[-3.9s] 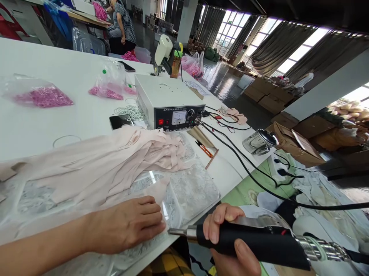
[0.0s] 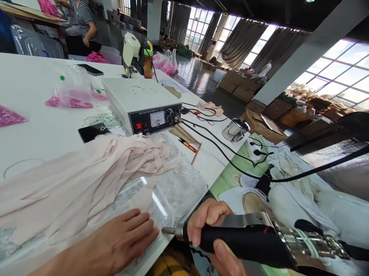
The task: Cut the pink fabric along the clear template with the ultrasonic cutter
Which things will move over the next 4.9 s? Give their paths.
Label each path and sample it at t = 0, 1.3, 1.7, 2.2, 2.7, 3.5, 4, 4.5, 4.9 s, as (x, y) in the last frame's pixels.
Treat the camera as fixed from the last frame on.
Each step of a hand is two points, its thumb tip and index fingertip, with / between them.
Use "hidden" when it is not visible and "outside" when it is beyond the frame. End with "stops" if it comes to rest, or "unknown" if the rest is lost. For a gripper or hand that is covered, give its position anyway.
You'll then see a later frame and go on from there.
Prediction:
black handheld ultrasonic cutter: (242, 242) (233, 230) (232, 230) (234, 228) (226, 221) (223, 215) (219, 221) (224, 219) (229, 218)
left hand: (145, 241)/(164, 236) (139, 239)/(164, 235) (130, 240)/(160, 236) (134, 243)/(160, 234) (129, 243)/(159, 234) (135, 245)/(159, 234) (135, 245)/(158, 234) (138, 241)/(156, 235) (124, 236)/(147, 225)
right hand: (223, 248)/(213, 228) (204, 231)/(200, 214) (196, 231)/(200, 218) (201, 226)/(202, 211) (197, 223)/(197, 208) (191, 216)/(195, 201) (182, 221)/(188, 205) unknown

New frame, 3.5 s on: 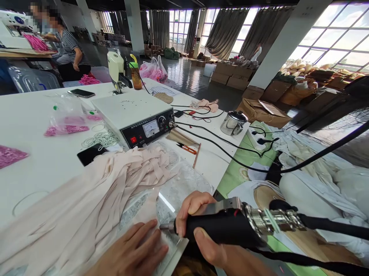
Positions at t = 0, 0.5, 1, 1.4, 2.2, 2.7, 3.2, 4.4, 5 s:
black handheld ultrasonic cutter: (224, 226) (222, 232) (227, 230) (231, 228) (233, 240) (235, 245) (235, 250) (238, 253) (228, 244)
left hand: (146, 265)/(169, 249) (147, 265)/(169, 248) (149, 260)/(167, 249) (133, 258)/(156, 242) (140, 250)/(157, 235) (141, 249)/(155, 231) (144, 245)/(154, 222) (141, 261)/(163, 244) (154, 267)/(165, 245)
right hand: (191, 232)/(193, 215) (183, 238)/(188, 219) unknown

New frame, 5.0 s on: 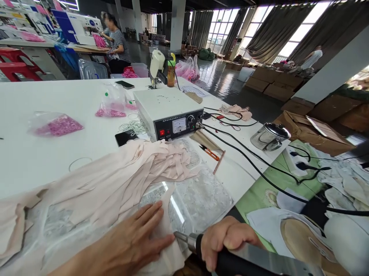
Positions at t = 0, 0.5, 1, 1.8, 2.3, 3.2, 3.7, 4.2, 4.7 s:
black handheld ultrasonic cutter: (254, 264) (241, 256) (240, 253) (236, 249) (238, 249) (232, 236) (232, 230) (244, 237) (247, 235)
left hand: (163, 252)/(176, 237) (165, 254)/(177, 238) (164, 256)/(177, 238) (166, 257)/(177, 239) (165, 256)/(177, 239) (166, 257)/(177, 239) (163, 252)/(178, 238) (152, 240)/(173, 234) (151, 250)/(177, 230)
right hand: (233, 272)/(222, 246) (230, 261)/(218, 236) (224, 260)/(218, 234) (225, 250)/(216, 230) (214, 249)/(212, 232) (208, 232)/(206, 219) (202, 228)/(203, 216) (206, 232)/(205, 215) (208, 232)/(206, 216)

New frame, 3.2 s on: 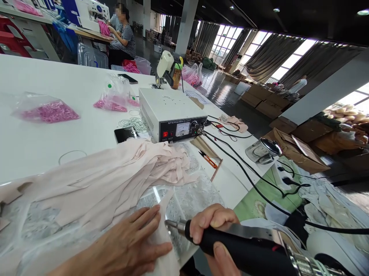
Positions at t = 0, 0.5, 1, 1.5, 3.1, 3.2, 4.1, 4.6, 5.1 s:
black handheld ultrasonic cutter: (245, 248) (243, 242) (247, 250) (249, 249) hidden (240, 223) (246, 226) stops
pale pink fabric piece: (156, 238) (156, 238) (156, 238) (156, 238) (156, 238) (156, 238) (128, 266) outside outside
left hand: (162, 266)/(175, 247) (158, 261)/(175, 246) (145, 246)/(170, 241) (143, 258)/(174, 237) (136, 262)/(177, 248) (137, 263)/(176, 248) (137, 233)/(137, 239) (124, 263)/outside (131, 268)/(131, 259)
right hand: (217, 243)/(214, 229) (210, 238)/(209, 225) (215, 242)/(213, 224) (218, 243)/(214, 226) unknown

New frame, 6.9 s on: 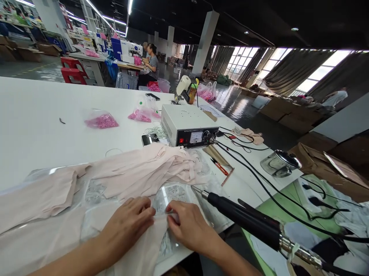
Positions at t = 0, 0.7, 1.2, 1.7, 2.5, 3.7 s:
black handheld ultrasonic cutter: (251, 220) (251, 220) (251, 220) (251, 220) (213, 202) (232, 204)
pale pink fabric piece: (138, 244) (143, 237) (143, 235) (140, 236) stops
left hand: (146, 215)/(150, 222) (145, 223)/(161, 221) (146, 224)/(164, 218) (145, 228)/(166, 218) (147, 227)/(164, 220) (143, 220)/(162, 218)
right hand: (172, 220)/(165, 217) (175, 216)/(172, 220) (179, 215)/(175, 221) (225, 216)/(230, 201) (210, 202)/(199, 194) (230, 198)/(218, 190)

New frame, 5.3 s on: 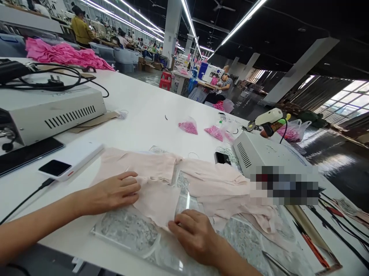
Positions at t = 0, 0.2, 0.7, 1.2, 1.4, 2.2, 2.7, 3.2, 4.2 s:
pale pink fabric piece: (155, 201) (154, 203) (156, 203) (157, 205) (158, 206) (150, 163) (161, 160) stops
right hand: (177, 230)/(167, 228) (178, 233)/(167, 232) (181, 240)/(172, 242) (178, 256)/(172, 244) (182, 239)/(175, 247) (171, 153)/(175, 148) (168, 171)/(166, 164) (243, 197)/(236, 184) (223, 182)/(222, 170)

